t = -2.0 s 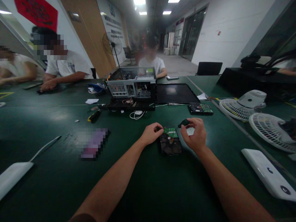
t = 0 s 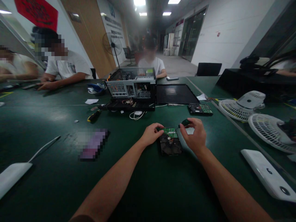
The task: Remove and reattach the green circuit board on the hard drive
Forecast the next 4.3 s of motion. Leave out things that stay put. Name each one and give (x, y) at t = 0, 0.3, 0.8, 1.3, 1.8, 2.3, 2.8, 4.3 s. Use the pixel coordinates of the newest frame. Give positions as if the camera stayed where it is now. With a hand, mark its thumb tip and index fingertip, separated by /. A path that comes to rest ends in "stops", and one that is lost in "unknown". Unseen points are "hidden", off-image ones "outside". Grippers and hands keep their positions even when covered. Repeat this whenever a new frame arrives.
dark green-handled screwdriver: (184, 123) (184, 122) (184, 121) (185, 122) (184, 122) (184, 122) (185, 120) (208, 123)
right hand: (182, 126)/(188, 118) (183, 126)/(188, 117) (183, 125)/(187, 117) (184, 125)/(189, 116) (184, 126)/(188, 117) (183, 126)/(188, 115) (183, 125)/(190, 116) (205, 122)/(206, 117)

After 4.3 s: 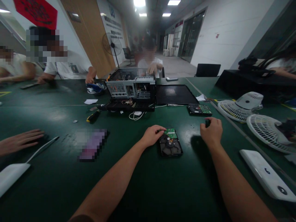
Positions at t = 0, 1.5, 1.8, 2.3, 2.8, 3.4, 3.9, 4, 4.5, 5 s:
black hard drive: (170, 143) (172, 141) (172, 141) (172, 142) (172, 137) (172, 137) stops
green circuit board: (171, 133) (170, 130) (170, 131) (169, 131) (165, 130) (165, 131) (168, 132) stops
dark green-handled screwdriver: (207, 123) (180, 133) (186, 132) (190, 143) (194, 134) (197, 121) (188, 122) stops
left hand: (163, 131)/(167, 130) (163, 130)/(166, 128) (163, 130)/(165, 127) (163, 128)/(163, 124) (156, 123)/(157, 128) (160, 126)/(159, 129) (165, 130)/(163, 129) (165, 131)/(163, 129) (165, 131)/(163, 129) (162, 128)/(163, 130)
right hand: (204, 122)/(205, 117) (175, 134)/(175, 135) (180, 132)/(181, 133) (185, 154)/(188, 148) (185, 138)/(188, 137) (200, 116)/(200, 114) (187, 122)/(191, 116) (186, 123)/(191, 116) (186, 123)/(189, 116) (186, 124)/(188, 113)

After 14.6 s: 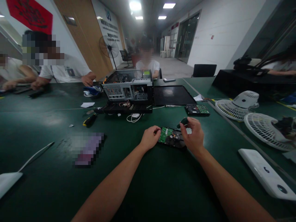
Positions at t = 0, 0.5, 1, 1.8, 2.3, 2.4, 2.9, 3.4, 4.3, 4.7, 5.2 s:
black hard drive: (172, 138) (172, 137) (172, 137) (169, 137) (169, 132) (172, 129) (172, 127) (172, 129) (189, 120) (222, 123) (225, 125)
green circuit board: (166, 134) (166, 134) (166, 134) (165, 134) (165, 128) (168, 125) (170, 123) (166, 121) (186, 111) (216, 115) (219, 118)
dark green-handled screwdriver: (183, 123) (184, 123) (189, 123) (152, 124) (145, 125) (147, 126) (159, 132) (154, 129) (156, 130) stops
left hand: (160, 130)/(162, 130) (160, 131)/(162, 130) (157, 128)/(160, 131) (153, 119)/(157, 120) (151, 120)/(149, 121) (154, 121)/(151, 123) (170, 131)/(167, 130) (165, 128)/(163, 128) (166, 128)/(165, 126) (167, 130)/(167, 129) (168, 131)/(167, 130)
right hand: (181, 125)/(187, 117) (182, 126)/(190, 116) (187, 123)/(194, 117) (171, 150)/(171, 124) (170, 139)/(174, 124) (171, 136)/(177, 122) (170, 133)/(179, 121) (182, 121)/(180, 120) (199, 112)/(181, 116) (228, 115)/(218, 120) (229, 116)/(223, 122)

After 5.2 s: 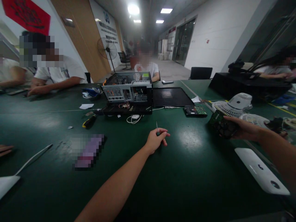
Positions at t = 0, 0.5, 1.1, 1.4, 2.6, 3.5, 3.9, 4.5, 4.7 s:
black hard drive: (222, 126) (219, 126) (215, 123) (182, 137) (163, 153) stops
green circuit board: (216, 118) (197, 125) (197, 125) (197, 125) (197, 125) (196, 125) (196, 125) (189, 124) (189, 124)
dark green-handled screwdriver: (158, 132) (159, 133) (158, 132) (157, 131) (148, 127) stops
left hand: (168, 132)/(168, 131) (167, 131)/(168, 130) (167, 132)/(167, 130) (164, 130)/(164, 126) (153, 125)/(154, 125) stops
right hand: (225, 117)/(220, 122) (219, 117)/(216, 122) (222, 119)/(212, 118) (189, 134)/(185, 132) (213, 126)/(212, 125) (210, 127)/(204, 124) (211, 127)/(204, 122) (208, 123)/(203, 120) (205, 121)/(200, 116)

